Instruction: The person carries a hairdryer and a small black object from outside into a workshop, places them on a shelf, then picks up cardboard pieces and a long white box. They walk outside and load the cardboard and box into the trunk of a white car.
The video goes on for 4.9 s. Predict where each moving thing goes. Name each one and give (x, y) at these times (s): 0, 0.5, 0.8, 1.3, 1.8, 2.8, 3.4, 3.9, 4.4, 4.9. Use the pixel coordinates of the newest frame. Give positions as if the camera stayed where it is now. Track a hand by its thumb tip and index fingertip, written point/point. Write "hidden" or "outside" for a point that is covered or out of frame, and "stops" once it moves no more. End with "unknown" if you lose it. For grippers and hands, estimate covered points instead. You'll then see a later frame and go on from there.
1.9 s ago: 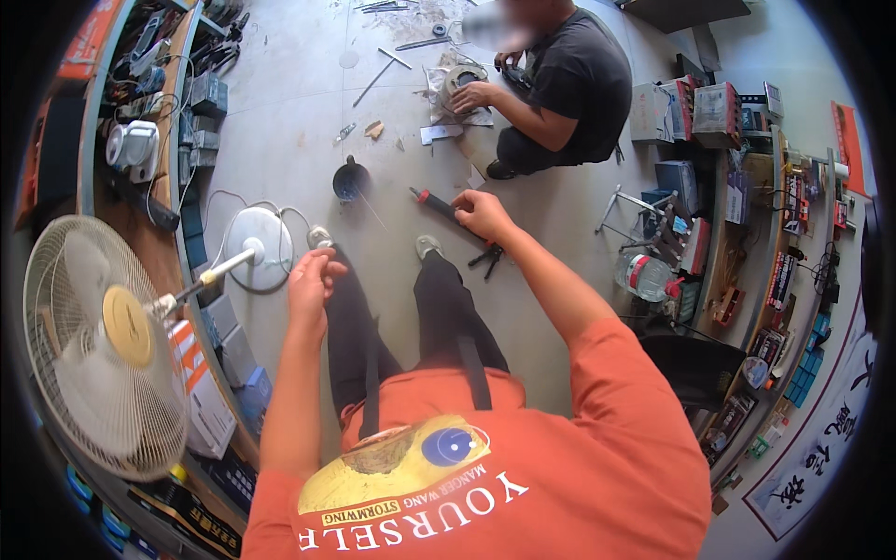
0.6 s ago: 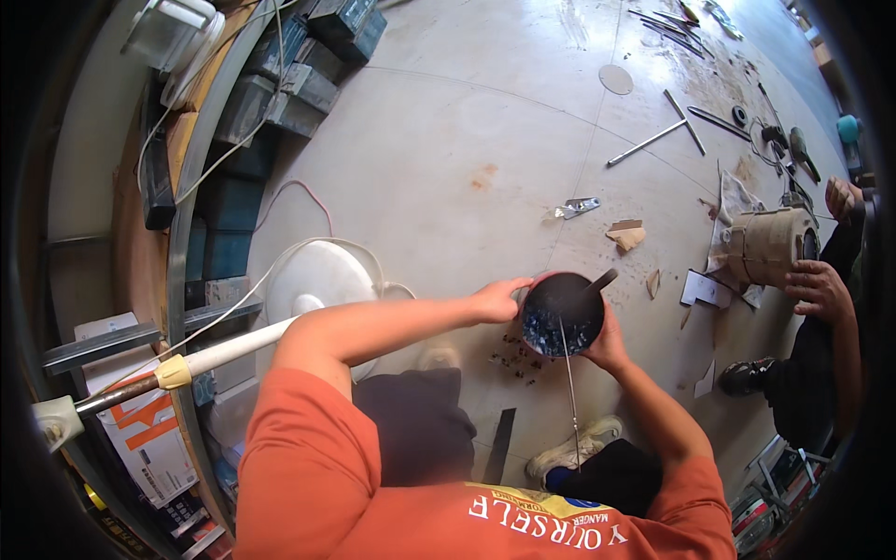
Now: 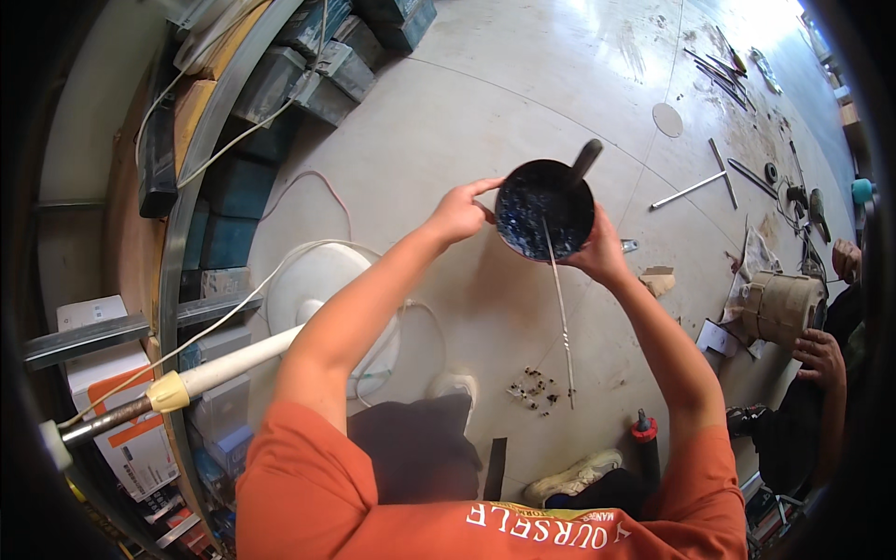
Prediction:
red tub of dark grease: (545, 211) (456, 118) (421, 69) stops
notched cardboard strip: (718, 339) (718, 339) (718, 339) (718, 339) (718, 339) (718, 339) (718, 339) (703, 335) (746, 342) (708, 361)
left hand: (470, 222)/(505, 183) (401, 153)/(410, 142) (328, 143)/(319, 139) (328, 149)/(322, 151) (393, 170)/(405, 163) (524, 334)/(523, 343) (621, 406)/(617, 407) (644, 456)/(639, 459) (667, 464)/(662, 455) (685, 472)/(670, 467)
right hand: (551, 256)/(577, 194) (465, 161)/(499, 125) (471, 198)/(473, 157) unknown

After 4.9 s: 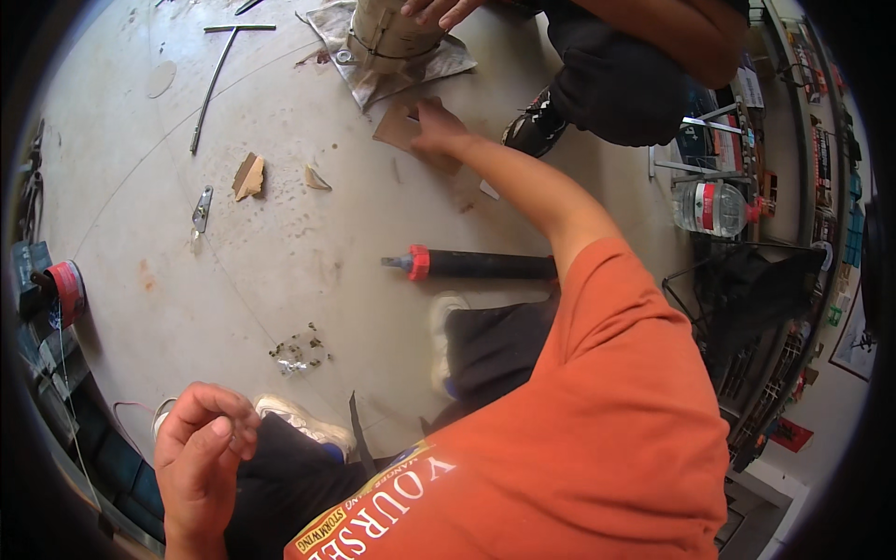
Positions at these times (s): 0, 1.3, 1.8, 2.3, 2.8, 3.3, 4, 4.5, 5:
notched cardboard strip: (413, 136) (400, 168) (326, 174) (246, 173) (277, 173) (261, 222) (256, 318) (240, 341) (255, 373)
torn cardboard scrap: (248, 176) (248, 176) (248, 176) (250, 188) (242, 216) (235, 250) (201, 347) (203, 341) (205, 366)
left hand: (223, 424)/(234, 418) (215, 441)/(232, 426) (210, 455)/(229, 444) (208, 453)/(223, 436) (205, 461)/(220, 447) (203, 448)/(218, 435) (219, 361)/(229, 362) (236, 339)/(252, 354) (239, 358)/(256, 374)
right hand: (413, 132)/(420, 119) (386, 175)/(394, 149) (320, 180)/(325, 164) (278, 178)/(274, 175) (271, 177)/(268, 175) (247, 235)/(258, 216) (227, 349)/(215, 322) (214, 314)/(222, 304) (224, 333)/(238, 332)

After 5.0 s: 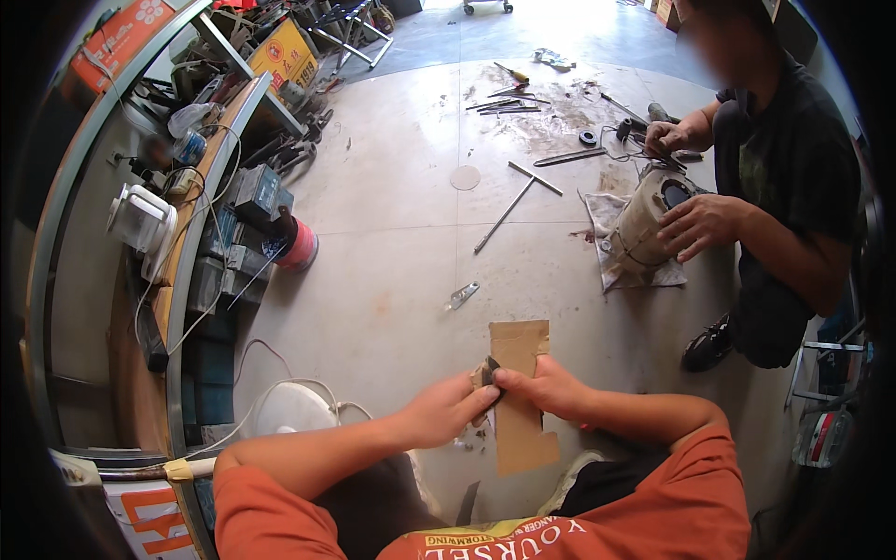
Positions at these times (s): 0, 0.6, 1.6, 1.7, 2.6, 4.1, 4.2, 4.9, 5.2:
notched cardboard strip: (522, 396) (515, 401) (469, 378) (470, 378) (476, 400) (434, 465) (454, 509) (276, 531) (271, 118)
torn cardboard scrap: (486, 377) (474, 400) (420, 374) (421, 370) (431, 392) hidden hidden hidden hidden
left hand: (496, 389)/(491, 406) (501, 408)/(507, 414) (462, 372)/(465, 376) (463, 372)/(463, 381) (470, 397)/(469, 404) (415, 452)/(436, 470) (434, 499)/(459, 517) (203, 459)/outside (242, 107)/(265, 148)
right hand: (498, 371)/(491, 379) (487, 377)/(482, 386) (493, 397)/(470, 386) (491, 400)/(472, 388) (475, 428)/(464, 403) outside unknown

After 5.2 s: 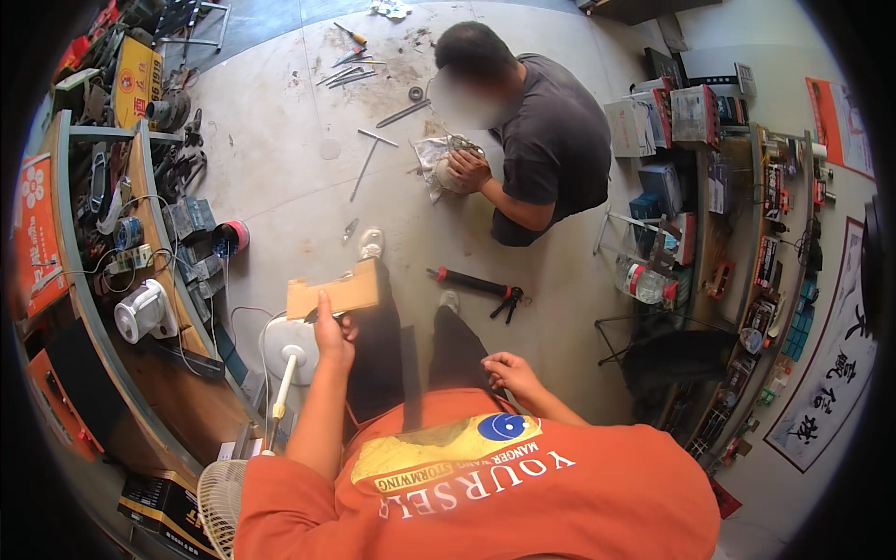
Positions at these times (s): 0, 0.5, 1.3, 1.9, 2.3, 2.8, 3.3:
notched cardboard strip: (333, 291) (247, 276) (159, 136) (135, 64) outside outside hidden
left hand: (321, 292)/(338, 299) (236, 279)/(259, 280) (148, 135)/(166, 139) (129, 64)/(144, 65) outside outside unknown
right hand: (488, 362)/(484, 362) (484, 320)/(484, 323) (417, 241)/(418, 248) (369, 135)/(367, 143) (310, 130)/(307, 138) (283, 53)/(279, 62) outside

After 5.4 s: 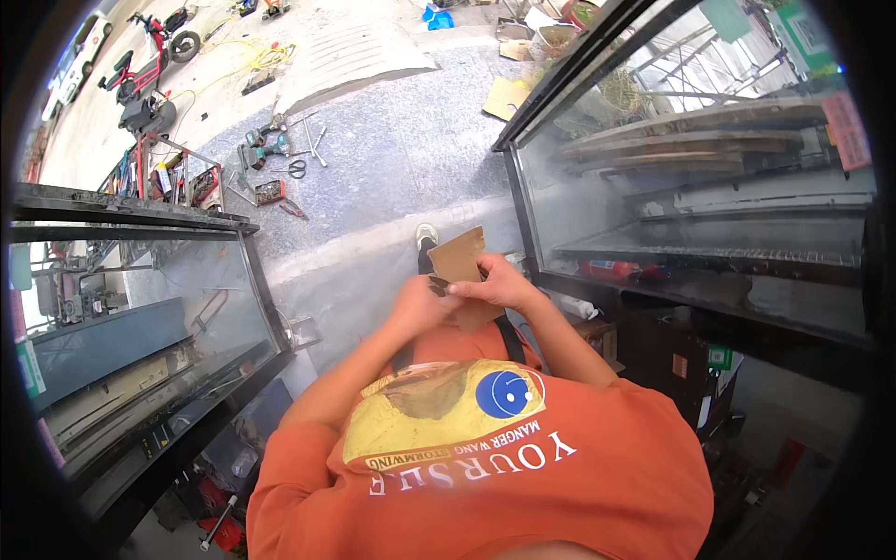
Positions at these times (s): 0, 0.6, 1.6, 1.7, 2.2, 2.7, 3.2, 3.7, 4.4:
notched cardboard strip: (466, 277) (449, 100) outside outside outside outside (538, 80) (487, 122) (487, 81)
torn cardboard scrap: (438, 286) (420, 114) outside outside outside outside hidden hidden hidden
large cardboard sheet with a hole: (507, 98) (507, 98) (507, 98) (507, 98) (507, 98) (507, 98) (507, 98) (507, 98) (506, 68)
left hand: (463, 295)/(451, 293) (438, 117)/(433, 124) outside outside outside outside (488, 10)/(476, 5) (459, 4)/outside (453, 6)/(449, 0)
right hand: (452, 287)/(452, 273) (438, 95)/(439, 90) outside outside outside outside (537, 73)/(536, 79) (489, 117)/(486, 121) (487, 74)/(484, 78)

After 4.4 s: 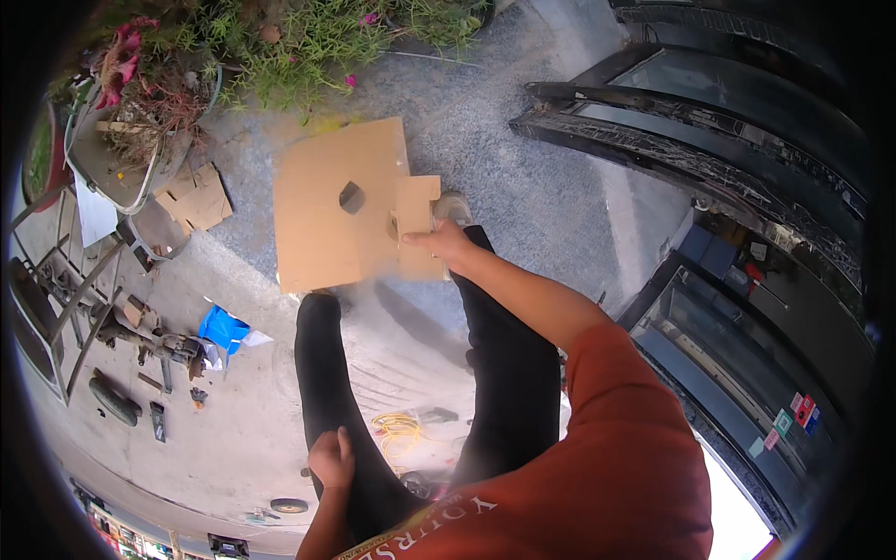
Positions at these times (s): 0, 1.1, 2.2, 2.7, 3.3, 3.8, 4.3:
notched cardboard strip: (419, 225) (276, 493) (252, 417) (249, 438) (251, 442) (274, 427) (277, 476)
torn cardboard scrap: hidden (264, 507) (248, 436) (248, 452) (250, 454) hidden hidden
large cardboard sheet with a hole: (342, 204) (187, 488) (183, 423) (193, 443) (198, 441) (245, 464) (237, 470)
flattened cardboard box with flaps: (195, 197) (195, 197) (195, 197) (204, 191) (186, 207) (222, 434) (245, 490)
left hand: (341, 431)/(341, 446) (262, 507)/(272, 478) (244, 433)/(260, 422) (247, 448)/(251, 434) (250, 448)/(249, 437) (262, 434)/(267, 418) (263, 471)/(262, 456)
right hand: (405, 238)/(405, 232) (275, 519)/(273, 506) (230, 201)/(247, 192) (232, 185)/(252, 176) (212, 206)/(219, 202) (233, 409)/(245, 402) (241, 472)/(247, 457)

